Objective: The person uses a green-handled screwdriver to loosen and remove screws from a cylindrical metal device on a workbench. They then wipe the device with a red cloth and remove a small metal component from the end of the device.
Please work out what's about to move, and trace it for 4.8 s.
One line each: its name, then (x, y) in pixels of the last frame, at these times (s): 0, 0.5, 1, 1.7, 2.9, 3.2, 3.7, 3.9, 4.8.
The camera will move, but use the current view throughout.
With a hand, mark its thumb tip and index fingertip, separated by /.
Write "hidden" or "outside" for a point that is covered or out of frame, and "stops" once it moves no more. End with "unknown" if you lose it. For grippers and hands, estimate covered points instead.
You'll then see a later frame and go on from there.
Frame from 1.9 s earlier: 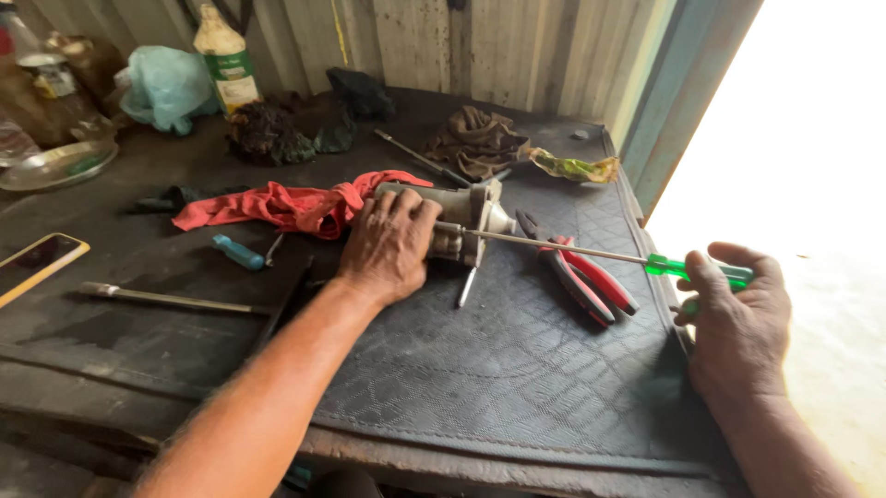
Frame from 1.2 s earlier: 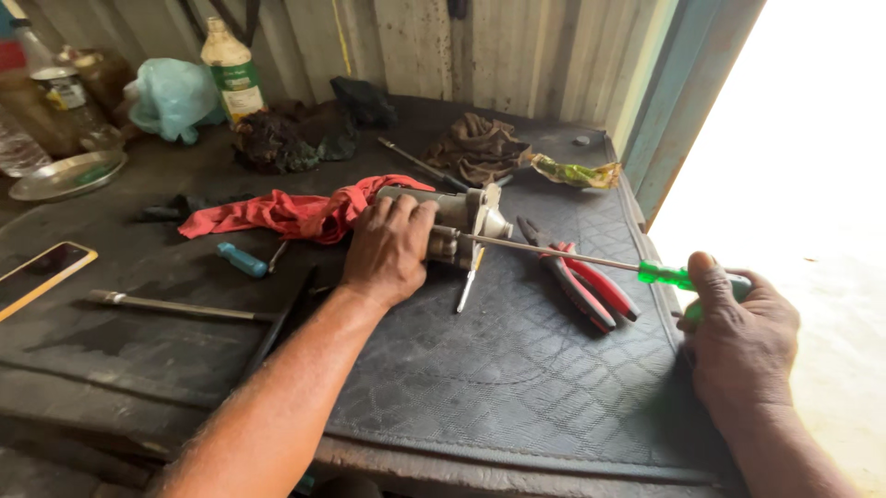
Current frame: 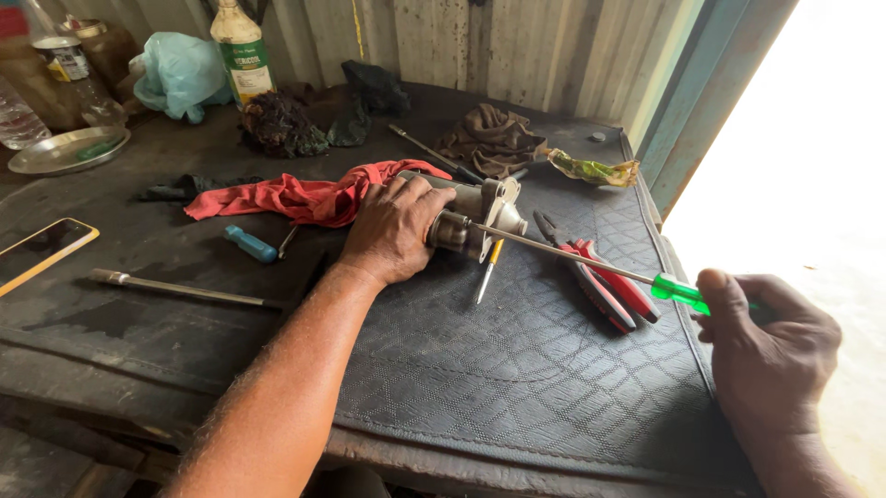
green-handled screwdriver: (617, 271) (635, 245) (641, 238) (652, 227) (637, 261) (612, 260) (608, 247) (606, 247) (604, 240)
cylindrical metal starter motor: (460, 212) (473, 196) (479, 186) (476, 178) (459, 182) (460, 181) (455, 176) (456, 175) (454, 168)
left hand: (429, 233)/(449, 194) (446, 219)/(460, 177) (447, 207)/(467, 168) (445, 197)/(462, 161) (464, 212)/(462, 203) (458, 212)/(460, 205) (455, 209)/(457, 199) (455, 207)/(457, 199) (453, 201)/(455, 190)
right hand: (709, 284)/(709, 288) (735, 265)/(748, 245) (749, 247)/(760, 225) (771, 236)/(770, 229) (750, 258)/(742, 268) (710, 259)/(707, 256) (703, 247)/(701, 247) (700, 248)/(698, 244) (701, 239)/(699, 236)

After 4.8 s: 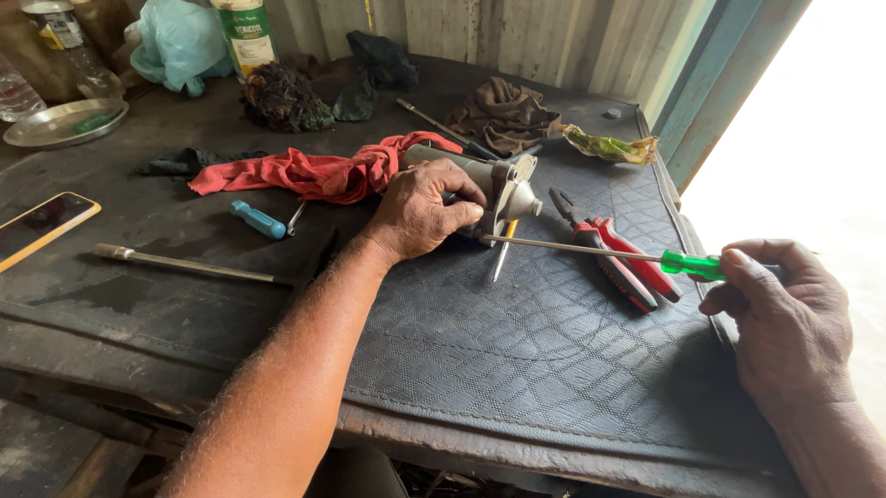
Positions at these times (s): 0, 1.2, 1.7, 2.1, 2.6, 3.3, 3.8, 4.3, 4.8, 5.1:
green-handled screwdriver: (631, 255) (627, 263) (614, 283) (604, 289) (594, 273) (587, 263) (578, 262) (575, 263) (558, 263) (562, 261)
cylindrical metal starter motor: (478, 181) (472, 179) (475, 181) (478, 179) (474, 173) (476, 165) (468, 162) (468, 165) (458, 169) (454, 168)
left hand: (476, 214)/(478, 203) (472, 210)/(474, 200) (475, 215)/(476, 203) (468, 211)/(470, 199) (464, 204)/(466, 194) (464, 194)/(468, 187) (458, 193)/(462, 187) (457, 196)/(461, 189) (448, 199)/(449, 192) (447, 204)/(450, 194)
right hand: (735, 258)/(731, 253) (718, 269)/(709, 276) (660, 315)/(660, 299) (643, 325)/(633, 295) (626, 311)/(614, 278) (621, 293)/(609, 268) (613, 296)/(605, 270) (608, 293)/(601, 270) (603, 289)/(600, 292) (596, 285)/(605, 285)

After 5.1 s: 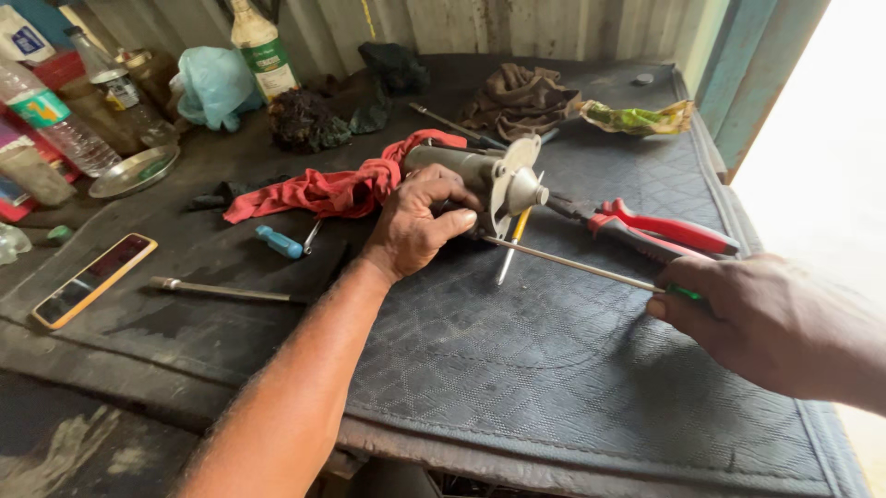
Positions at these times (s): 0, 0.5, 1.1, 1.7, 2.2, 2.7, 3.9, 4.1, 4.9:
green-handled screwdriver: (609, 275) (637, 247) (644, 254) (649, 259) (649, 276) (647, 243) (652, 243) (649, 242) (644, 243)
cylindrical metal starter motor: (475, 178) (493, 169) (491, 157) (488, 171) (488, 174) (490, 173) (498, 157) stops
left hand: (470, 220)/(474, 207) (491, 204)/(494, 189) (484, 208)/(497, 173) (454, 224)/(460, 174) (455, 226)/(461, 179) (461, 227)/(459, 179) (507, 199)/(498, 185) stops
right hand: (651, 306)/(664, 301) (687, 286)/(729, 281) (704, 291)/(715, 272) (707, 286)/(718, 281) (694, 319)/(710, 295) (689, 281)/(709, 254) (696, 279)/(719, 255) (692, 281)/(713, 250) (689, 279)/(710, 252)

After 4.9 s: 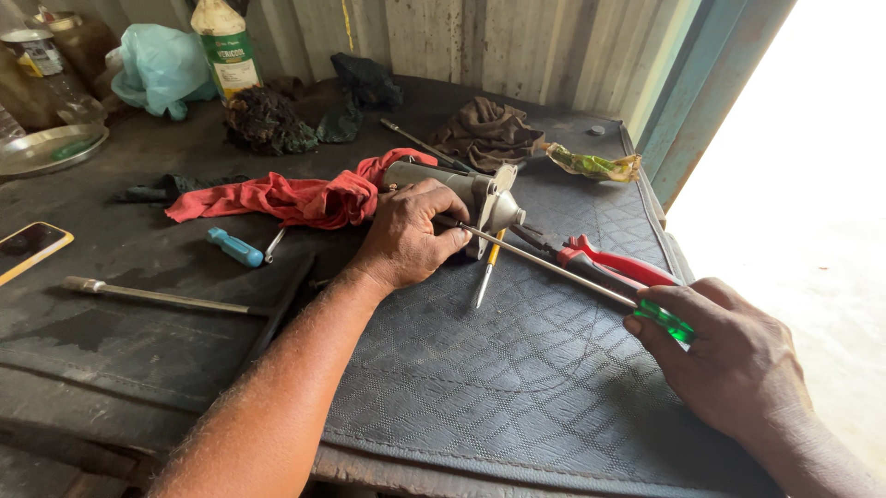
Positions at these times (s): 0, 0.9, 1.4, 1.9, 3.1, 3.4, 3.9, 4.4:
green-handled screwdriver: (588, 284) (588, 282) (601, 259) (598, 264) (597, 279) (596, 274) stops
cylindrical metal starter motor: (460, 195) (455, 199) (448, 201) stops
left hand: (466, 234)/(459, 221) (463, 238)/(456, 221) (442, 248)/(441, 195) (409, 240)/(419, 201) (407, 253)/(418, 206) stops
right hand: (626, 320)/(643, 296) (617, 309)/(645, 310) (668, 283)/(670, 272) (650, 299)/(685, 268) (649, 308)/(660, 307) (651, 315)/(662, 295) (659, 299)/(671, 299) (644, 306)/(664, 288)

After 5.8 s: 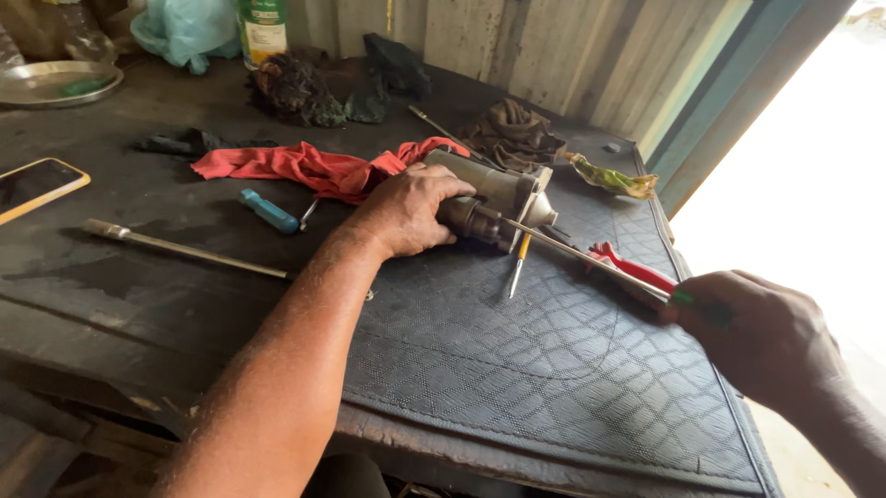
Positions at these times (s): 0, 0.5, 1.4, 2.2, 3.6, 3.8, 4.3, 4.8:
green-handled screwdriver: (626, 277) (628, 282) (567, 221) (475, 229) (631, 175) (636, 183) (647, 204) (636, 155)
cylindrical metal starter motor: (490, 196) (492, 195) (488, 195) (478, 187) (509, 201) (512, 205) (499, 204) (513, 205)
red-handled pliers: (616, 264) (616, 264) (616, 264) hidden (686, 284) (717, 290) (661, 255) (656, 254)
small yellow screwdriver: (518, 263) (518, 263) (533, 299) (517, 248) (340, 207) stops
left hand: (448, 240)/(468, 192) (451, 239)/(470, 192) (451, 238)/(468, 190) (448, 237)/(463, 187) (481, 191)/(456, 179) (486, 195)/(451, 185) (489, 206)/(447, 173) (505, 198)/(468, 158)
right hand: (675, 311)/(678, 297) (659, 319)/(665, 322) (540, 278)/(556, 307) (517, 286)/(517, 250) (609, 229)/(619, 217) (630, 241)/(638, 229) (648, 254)/(660, 233) (633, 230)/(646, 197)

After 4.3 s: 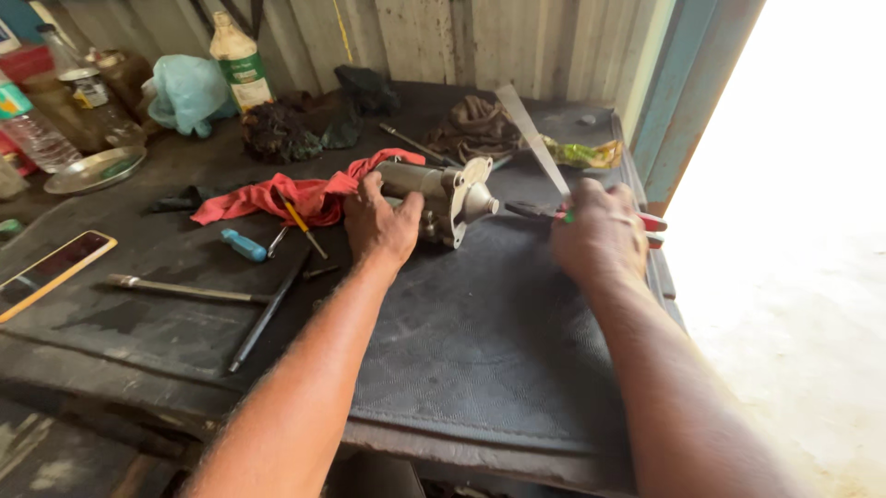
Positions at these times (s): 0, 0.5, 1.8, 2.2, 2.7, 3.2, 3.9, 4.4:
green-handled screwdriver: (551, 169) (513, 125) (509, 281) (516, 280) (511, 278) stops
left hand: (416, 198)/(377, 176) (422, 189)/(391, 158) (434, 230)/(413, 205) (433, 229)/(412, 202) (432, 230)/(413, 204) (428, 233)/(413, 206) (425, 232)/(411, 208) (420, 229)/(408, 209)
right hand: (560, 218)/(573, 195) (522, 198)/(538, 163) (534, 313)/(557, 304) (543, 316)/(565, 307) (536, 314)/(558, 303) (532, 316)/(553, 300) (532, 317)/(557, 304) (529, 318)/(553, 309)

